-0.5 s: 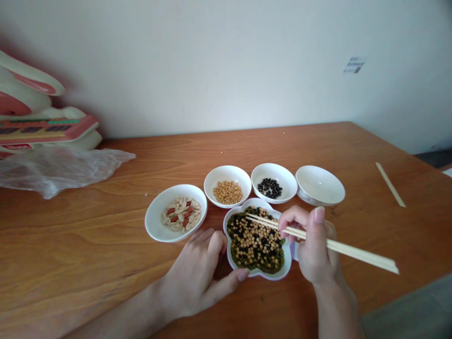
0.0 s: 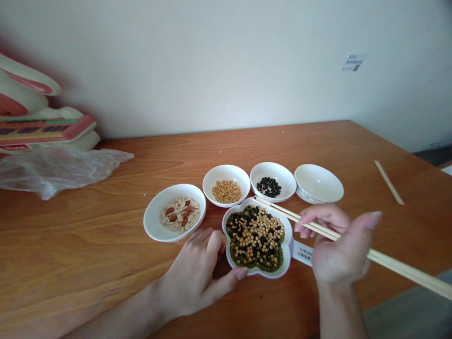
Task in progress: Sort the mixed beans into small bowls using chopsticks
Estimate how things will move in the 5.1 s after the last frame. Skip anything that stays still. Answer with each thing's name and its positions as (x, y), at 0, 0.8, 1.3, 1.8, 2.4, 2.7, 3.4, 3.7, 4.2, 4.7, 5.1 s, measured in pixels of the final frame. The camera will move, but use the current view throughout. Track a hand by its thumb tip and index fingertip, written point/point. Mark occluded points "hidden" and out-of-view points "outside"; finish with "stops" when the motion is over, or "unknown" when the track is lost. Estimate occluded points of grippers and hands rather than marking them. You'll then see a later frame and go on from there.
pair of wooden chopsticks: (347, 244) (345, 246) (324, 249) (322, 242) (337, 245) (356, 248) (352, 242) (350, 239) (347, 246) (318, 242) (318, 242)
right hand: (382, 213)/(300, 228) (365, 214)/(296, 228) (319, 221)/(283, 244) (315, 213)/(282, 238) (340, 214)/(288, 236) (388, 219)/(304, 227) (344, 202)/(307, 219) (316, 197)/(306, 219) (330, 207)/(297, 229) (299, 210)/(278, 236) (299, 211)/(277, 235)

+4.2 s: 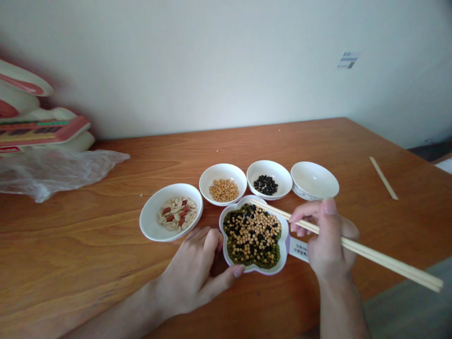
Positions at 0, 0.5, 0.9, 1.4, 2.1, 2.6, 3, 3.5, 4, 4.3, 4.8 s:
pair of wooden chopsticks: (338, 240) (311, 237) (311, 237) (314, 236) (347, 239) (343, 242) (314, 240) (304, 239) (314, 240) (315, 238) (318, 239)
right hand: (322, 203)/(291, 225) (292, 207)/(273, 232) (292, 207)/(272, 231) (297, 205)/(274, 230) (359, 203)/(300, 216) (348, 203)/(293, 222) (308, 209)/(273, 240) (293, 210)/(266, 240) (309, 209)/(274, 241) (314, 208)/(275, 241) (316, 209)/(277, 240)

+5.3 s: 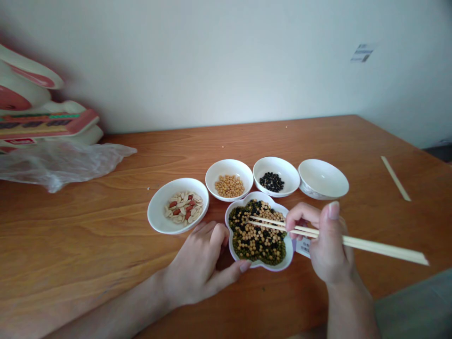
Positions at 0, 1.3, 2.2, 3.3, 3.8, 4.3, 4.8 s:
pair of wooden chopsticks: (335, 238) (366, 238) (365, 237) (335, 236) (329, 234) stops
right hand: (332, 207)/(290, 238) (405, 206)/(314, 215) (399, 203)/(314, 215) (342, 205)/(291, 234) (328, 204)/(287, 233) stops

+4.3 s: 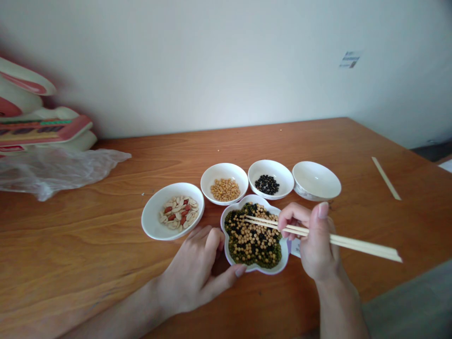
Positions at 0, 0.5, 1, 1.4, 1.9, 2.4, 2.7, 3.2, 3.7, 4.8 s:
right hand: (322, 207)/(281, 236) (319, 207)/(280, 235) (324, 205)/(281, 235) (321, 205)/(279, 233) (321, 207)/(280, 234) (314, 206)/(278, 234) (312, 207)/(277, 235) (318, 208)/(278, 235) (310, 207)/(276, 234) (311, 205)/(276, 233)

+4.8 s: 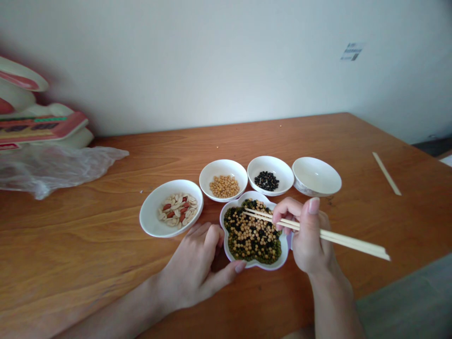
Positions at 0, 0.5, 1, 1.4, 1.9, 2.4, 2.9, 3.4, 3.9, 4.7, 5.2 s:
pair of wooden chopsticks: (316, 232) (322, 234) (356, 241) (350, 238) (346, 239) (316, 233) (321, 233) (352, 236) (348, 236) (324, 232) (325, 232)
right hand: (310, 200)/(274, 229) (323, 202)/(278, 231) (401, 215)/(306, 217) (385, 208)/(302, 214) (377, 208)/(296, 221) (321, 205)/(277, 231) (321, 203)/(278, 230) (395, 209)/(303, 214) (383, 204)/(300, 213) (327, 202)/(281, 224) (329, 200)/(282, 223)

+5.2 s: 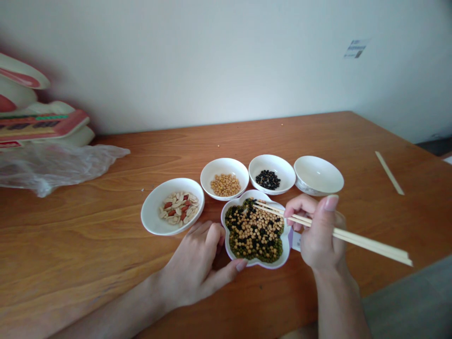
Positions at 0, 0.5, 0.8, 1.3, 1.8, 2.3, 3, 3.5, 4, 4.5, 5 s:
pair of wooden chopsticks: (330, 231) (356, 243) (355, 239) (349, 241) (313, 236) (317, 234) (316, 237) (309, 236) (309, 237) (312, 239) (342, 237)
right hand: (334, 199)/(285, 221) (398, 216)/(303, 221) (394, 208)/(302, 215) (378, 210)/(295, 219) (309, 205)/(269, 234) (311, 202)/(275, 232) (315, 206)/(274, 235) (302, 206)/(270, 236) (298, 207)/(269, 237) (306, 206)/(270, 237) (387, 210)/(303, 217)

